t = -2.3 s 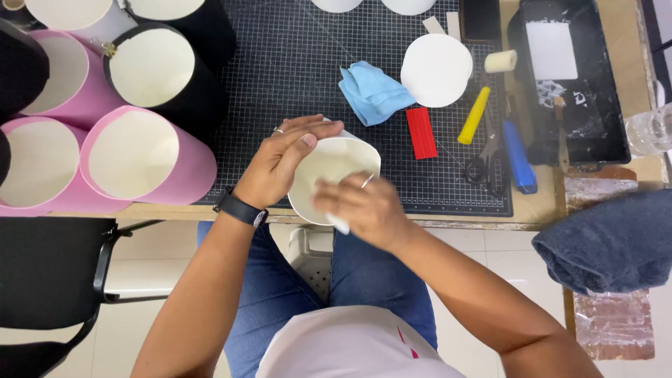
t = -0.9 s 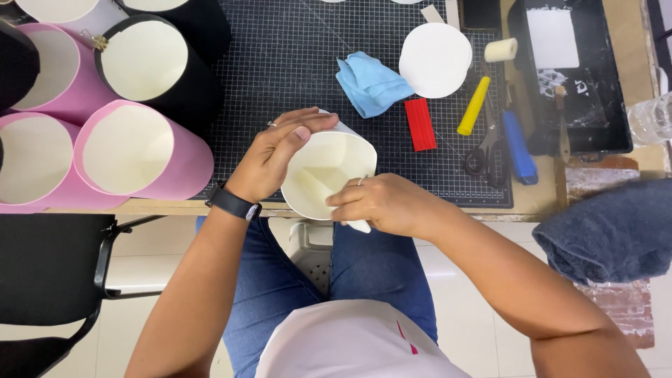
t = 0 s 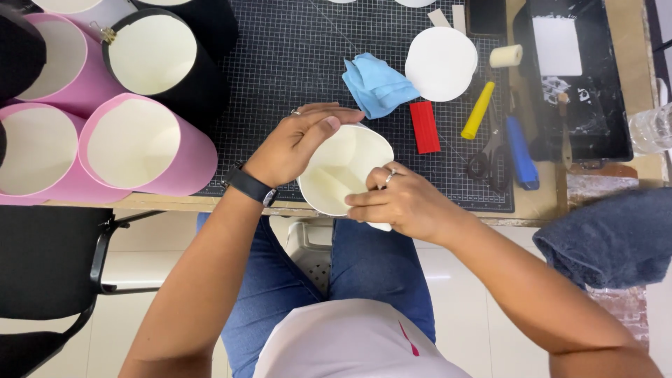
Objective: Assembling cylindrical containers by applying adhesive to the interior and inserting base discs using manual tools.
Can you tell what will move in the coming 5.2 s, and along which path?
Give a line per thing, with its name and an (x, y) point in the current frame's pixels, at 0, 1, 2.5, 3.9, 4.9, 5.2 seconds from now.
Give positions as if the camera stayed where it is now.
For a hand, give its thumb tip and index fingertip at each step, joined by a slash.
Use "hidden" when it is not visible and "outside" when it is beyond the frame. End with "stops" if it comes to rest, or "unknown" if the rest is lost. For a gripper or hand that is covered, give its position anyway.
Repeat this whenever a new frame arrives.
white cylindrical container: (344, 168) (348, 164) (294, 112) (320, 170) (316, 170) (317, 164)
long white bone folder: (353, 203) (375, 179) (510, 134) (326, 149) (313, 153) (309, 174)
left hand: (333, 119)/(362, 117) (355, 112)/(377, 114) (225, 89)/(230, 26) (287, 133)/(301, 121) stops
right hand: (359, 212)/(352, 213) (372, 172)/(358, 166) (572, 161)/(568, 151) (316, 158)/(313, 147) (302, 158)/(299, 153) (296, 179)/(296, 178)

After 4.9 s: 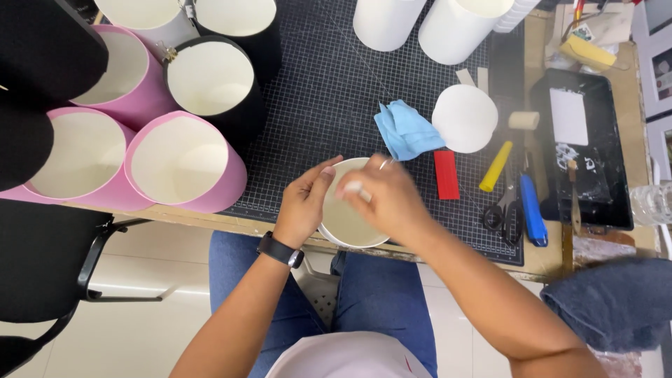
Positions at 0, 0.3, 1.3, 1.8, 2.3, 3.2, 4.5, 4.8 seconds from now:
long white bone folder: (353, 190) (348, 210) (371, 203) (386, 199) (385, 193) (361, 219) (373, 175) (376, 184)
left hand: (330, 167)/(342, 156) (331, 166)/(343, 155) (330, 167)/(343, 155) (332, 168)/(344, 156) (330, 166)/(342, 155) (330, 167)/(342, 156) (348, 168)/(355, 161) (361, 158)/(366, 140)
right hand: (341, 193)/(339, 188) (335, 213)/(335, 212) (360, 207)/(356, 203) (378, 200)/(372, 196) (379, 196)/(377, 193) (350, 222)/(345, 221) (365, 180)/(364, 173) (366, 187)/(365, 182)

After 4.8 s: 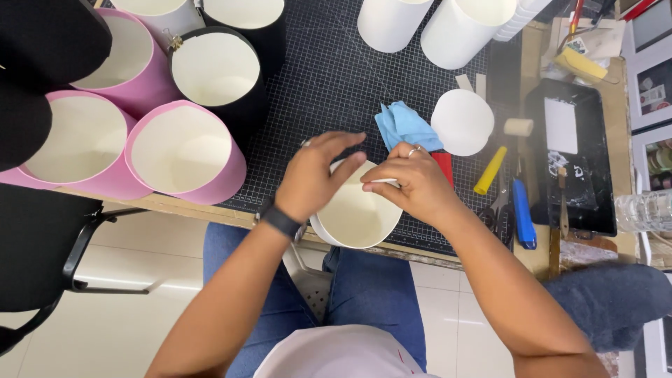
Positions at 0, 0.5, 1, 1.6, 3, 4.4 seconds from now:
long white bone folder: (376, 183) (375, 185) (382, 206) (372, 210) (345, 221) (493, 195)
left hand: (362, 157)/(368, 139) (332, 170)/(349, 153) (333, 169)/(350, 152) (333, 169)/(351, 154) (336, 164)/(351, 150) (340, 169)/(355, 155)
right hand: (367, 185)/(366, 181) (373, 189)/(370, 186) (377, 212)/(375, 209) (362, 218)/(360, 212) (332, 224)/(333, 223) (521, 200)/(517, 196)

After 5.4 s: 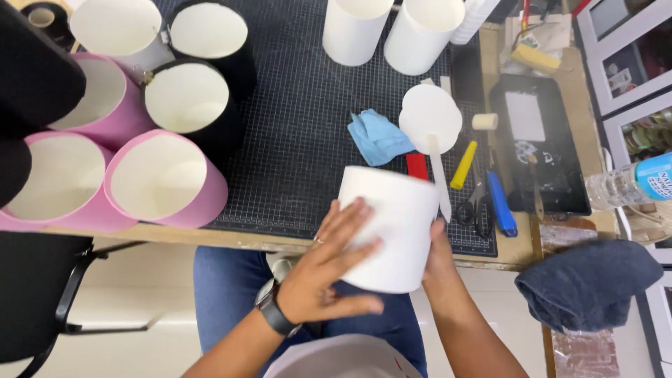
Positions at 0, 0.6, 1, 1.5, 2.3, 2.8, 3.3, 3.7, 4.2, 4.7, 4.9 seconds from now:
white cylindrical container: (386, 229) (361, 202) (369, 196) (369, 191) (360, 192) stops
wooden-handled glue brush: (538, 191) (538, 191) (538, 191) (567, 177) (556, 161) (557, 166) (571, 162) (375, 192) (379, 172) (369, 184) (366, 188)
left hand: (382, 306)/(383, 245) (362, 254)/(325, 155) (371, 247)/(350, 149) (372, 245)/(317, 155) (366, 238)/(306, 169) (369, 237)/(307, 163) (368, 239)/(312, 165) (365, 243)/(314, 170) (366, 241)/(317, 170) stops
right hand: (421, 241)/(414, 186) (370, 263)/(412, 183) (536, 210)/(568, 210) (574, 173)/(585, 174) (569, 150)/(569, 156) (582, 138)/(588, 152) (610, 158)/(594, 164) (385, 191)/(379, 193) (391, 163)/(382, 167) (374, 174)/(369, 181) (370, 178)/(368, 188)

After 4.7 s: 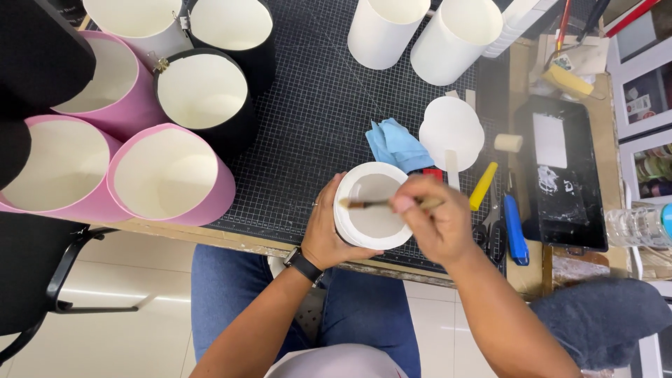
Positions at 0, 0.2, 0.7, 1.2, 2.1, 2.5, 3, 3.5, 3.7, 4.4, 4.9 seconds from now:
white cylindrical container: (376, 206) (375, 206) (378, 205) (376, 205) (376, 207) (376, 207) (376, 206) (377, 206) (376, 206) (379, 203) (389, 200)
wooden-handled glue brush: (391, 203) (388, 208) (419, 227) (435, 201) (418, 198) (438, 202) (445, 215) (450, 210) (452, 213) (426, 216) (432, 214)
left hand: (377, 256)/(335, 178) (377, 255)/(336, 177) (377, 256)/(337, 177) (376, 256)/(336, 178) (376, 259)/(332, 180) (375, 257)/(333, 178) (376, 256)/(332, 177) (377, 255)/(331, 177) (375, 255)/(331, 176) (374, 250)/(329, 174) (376, 263)/(366, 147)
right hand: (401, 196)/(394, 202) (397, 201)/(393, 211) (423, 214)/(424, 223) (452, 191)/(441, 197) (425, 190)/(425, 196) (446, 187)/(446, 201) (461, 193)/(451, 210) (470, 187)/(460, 201) (466, 193)/(460, 203) (443, 199)/(434, 209) (448, 195)/(441, 206)

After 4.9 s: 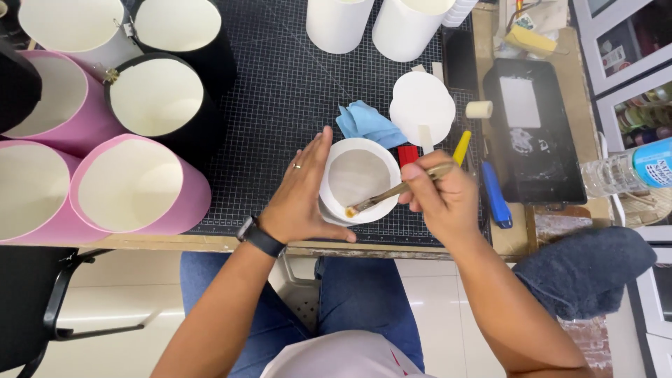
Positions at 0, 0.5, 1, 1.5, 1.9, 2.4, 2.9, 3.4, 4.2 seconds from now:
white cylindrical container: (358, 182) (358, 184) (359, 176) (355, 175) (359, 176) (343, 186) (340, 206) stops
wooden-handled glue brush: (400, 189) (412, 153) (412, 159) (419, 148) (577, 133) (551, 128) (559, 157) (431, 242) (404, 229)
left hand: (354, 246)/(327, 132) (299, 205)/(294, 174) (308, 174)/(322, 176) (305, 181)/(322, 184) (318, 200)/(314, 179) (290, 178)/(301, 183) (298, 173)/(300, 175) stops
right hand: (411, 168)/(406, 180) (451, 140)/(429, 149) (440, 159)/(424, 162) (442, 153)/(426, 153) (639, 159)/(619, 155) (567, 121)/(562, 131) (601, 160)/(586, 163) (446, 250)/(434, 243) (415, 238)/(402, 235)

